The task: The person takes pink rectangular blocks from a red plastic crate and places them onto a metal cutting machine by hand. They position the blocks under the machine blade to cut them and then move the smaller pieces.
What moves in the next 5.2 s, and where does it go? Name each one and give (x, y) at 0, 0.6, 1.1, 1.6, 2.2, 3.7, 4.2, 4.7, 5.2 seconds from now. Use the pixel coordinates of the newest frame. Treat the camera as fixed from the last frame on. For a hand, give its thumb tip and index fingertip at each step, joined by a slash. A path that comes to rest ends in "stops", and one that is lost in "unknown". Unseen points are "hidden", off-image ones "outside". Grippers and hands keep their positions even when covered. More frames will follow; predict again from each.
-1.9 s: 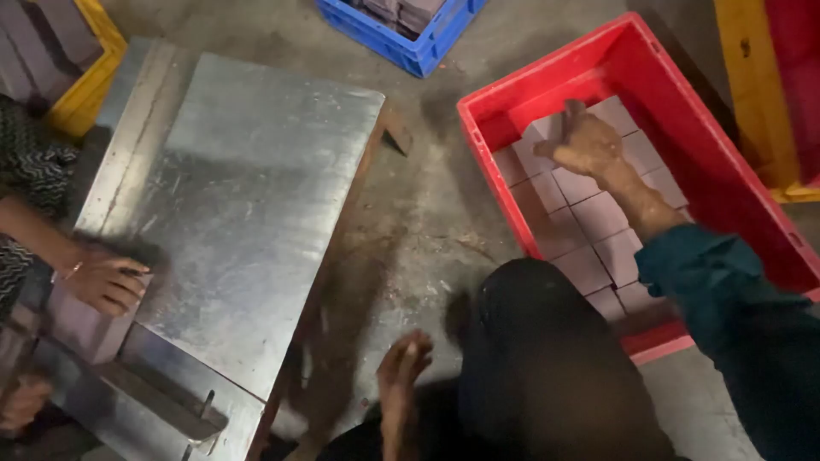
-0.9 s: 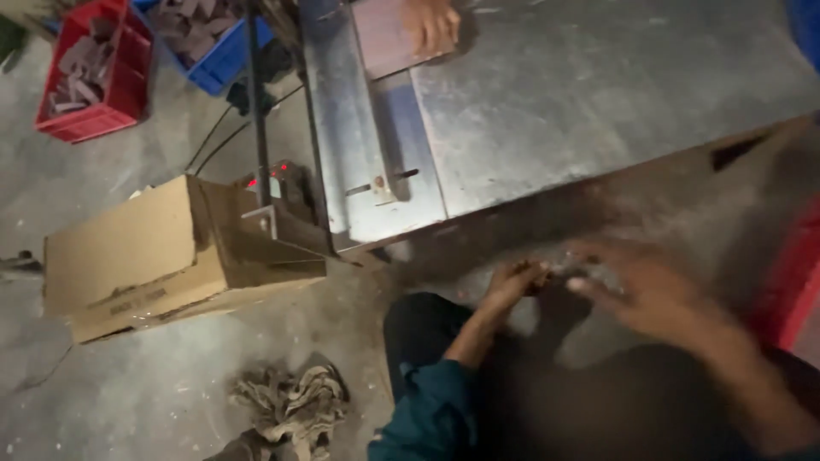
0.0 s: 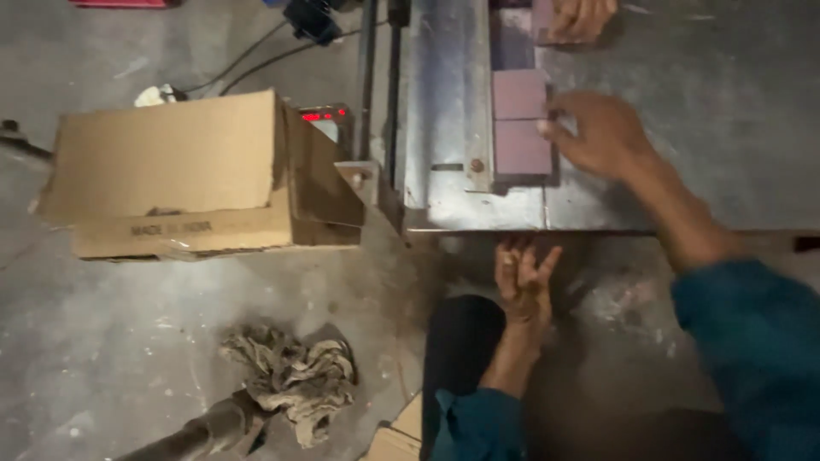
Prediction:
pink square block: (519, 93) (522, 174) (700, 284) outside outside stops
pink square block: (521, 146) (519, 235) (633, 308) (635, 358) (727, 363) hidden outside outside hidden
left hand: (506, 260)/(512, 232) (502, 256)/(514, 240) (614, 307)/(633, 276) (624, 332)/(637, 333) (697, 324)/(714, 333) (620, 333)/(618, 321) (598, 346)/(597, 325) (606, 348)/(601, 330) (608, 282)/(606, 278)
right hand: (545, 130)/(553, 110) (500, 165)/(532, 146) (709, 283)/(726, 263) outside outside outside outside outside outside

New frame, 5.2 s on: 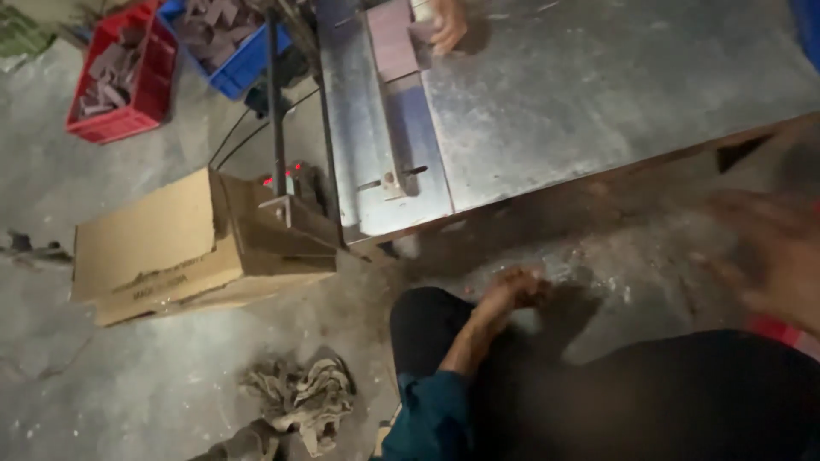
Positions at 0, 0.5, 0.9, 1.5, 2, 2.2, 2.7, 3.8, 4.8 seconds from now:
pink square block: (388, 22) (388, 22) (388, 22) (385, 92) (397, 175) (442, 201) (767, 346) outside outside
pink square block: (396, 58) (396, 58) (396, 58) (396, 58) (352, 202) (407, 232) (816, 350) outside outside
left hand: (537, 276)/(543, 274) (537, 263)/(542, 263) (422, 252)/(437, 241) (436, 244)/(448, 247) (448, 259)/(468, 236) (477, 283)/(495, 266) (540, 320)/(577, 310) (643, 316)/(664, 316) (575, 350)/(570, 327)
right hand: (741, 263)/(759, 212) (571, 313)/(560, 281) (518, 256)/(516, 234) (409, 96)/(428, 68) (425, 187)/(456, 175) (454, 213)/(482, 195) (726, 339)/(737, 309) (814, 419)/outside outside

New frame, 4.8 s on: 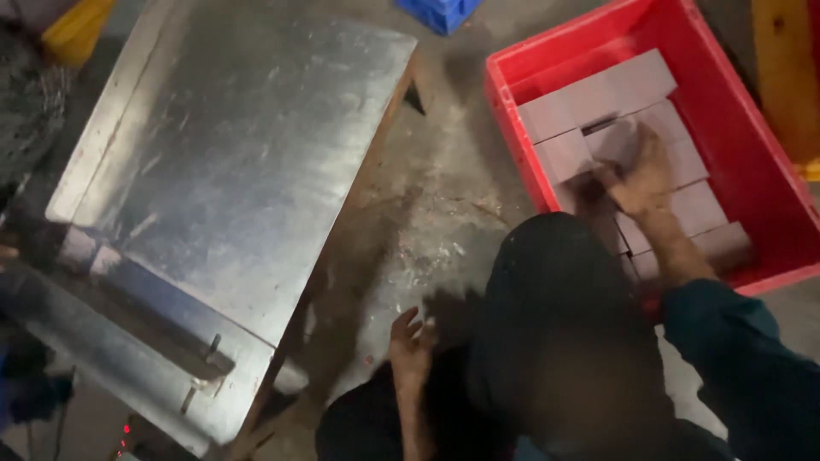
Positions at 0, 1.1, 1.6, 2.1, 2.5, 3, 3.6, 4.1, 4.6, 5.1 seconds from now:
left hand: (429, 321)/(415, 307) (381, 280)/(379, 268) (380, 275)/(372, 271) stops
right hand: (598, 169)/(645, 124) (381, 267)/(341, 244) (394, 311)/(367, 291) (392, 308)/(367, 290) (398, 302)/(373, 284) (389, 311)/(367, 296) (386, 313)/(365, 297) (387, 311)/(363, 298) (386, 312)/(365, 298) (380, 318)/(361, 303)

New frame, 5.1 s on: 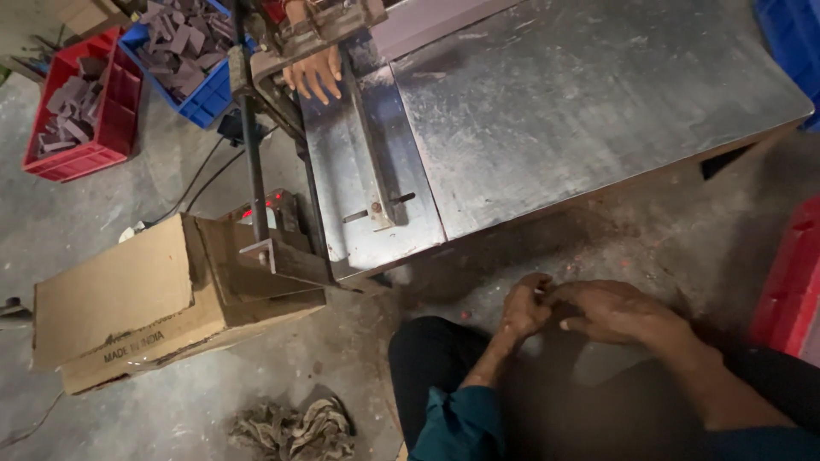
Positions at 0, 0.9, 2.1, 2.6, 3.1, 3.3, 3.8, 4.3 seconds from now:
left hand: (558, 299)/(547, 278) (562, 298)/(548, 279) (565, 301)/(552, 285) (566, 304)/(554, 288) stops

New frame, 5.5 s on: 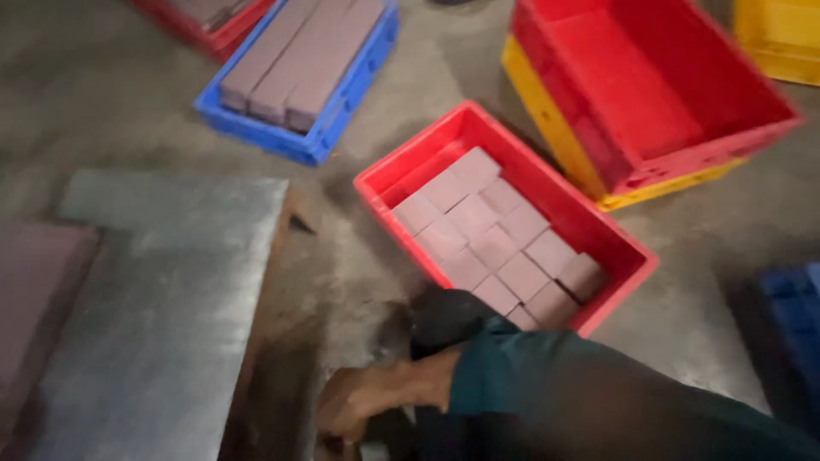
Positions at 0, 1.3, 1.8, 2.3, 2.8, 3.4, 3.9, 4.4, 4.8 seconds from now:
left hand: (402, 349)/(379, 339) (332, 423)/(317, 420) (334, 420)/(316, 417) (335, 418)/(317, 417) (335, 408)/(315, 406) (319, 407)/(297, 401) outside outside outside
right hand: (354, 435)/(349, 424) (329, 453)/(306, 450) (331, 453)/(310, 447) (333, 442)/(306, 440) (333, 434)/(316, 426) (336, 405)/(313, 402) (224, 440)/(238, 441) (186, 450)/(190, 448) (187, 442)/(197, 440)

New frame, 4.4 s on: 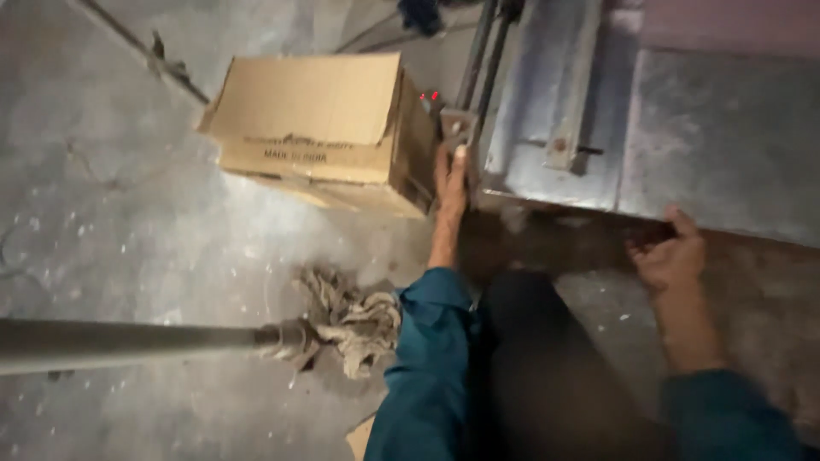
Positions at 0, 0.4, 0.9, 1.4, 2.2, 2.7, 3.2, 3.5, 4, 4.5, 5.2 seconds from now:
left hand: (459, 152)/(446, 142) (445, 170)/(444, 156) (436, 191)/(442, 175) (431, 202)/(438, 188) (441, 195)/(452, 187) (429, 221)/(431, 203) (649, 327)/(651, 314) (646, 347)/(647, 329) (619, 359)/(620, 346) (642, 320)/(646, 308) (474, 225)/(436, 198)
right hand: (671, 211)/(661, 210) (667, 208)/(658, 212) (670, 222)/(660, 218) (662, 235)/(651, 234) (670, 227)/(659, 225) (659, 276)/(664, 269) (664, 368)/(681, 344) (635, 367)/(639, 347) (661, 359)/(675, 352) (656, 344)/(663, 329) (639, 341)/(648, 321)

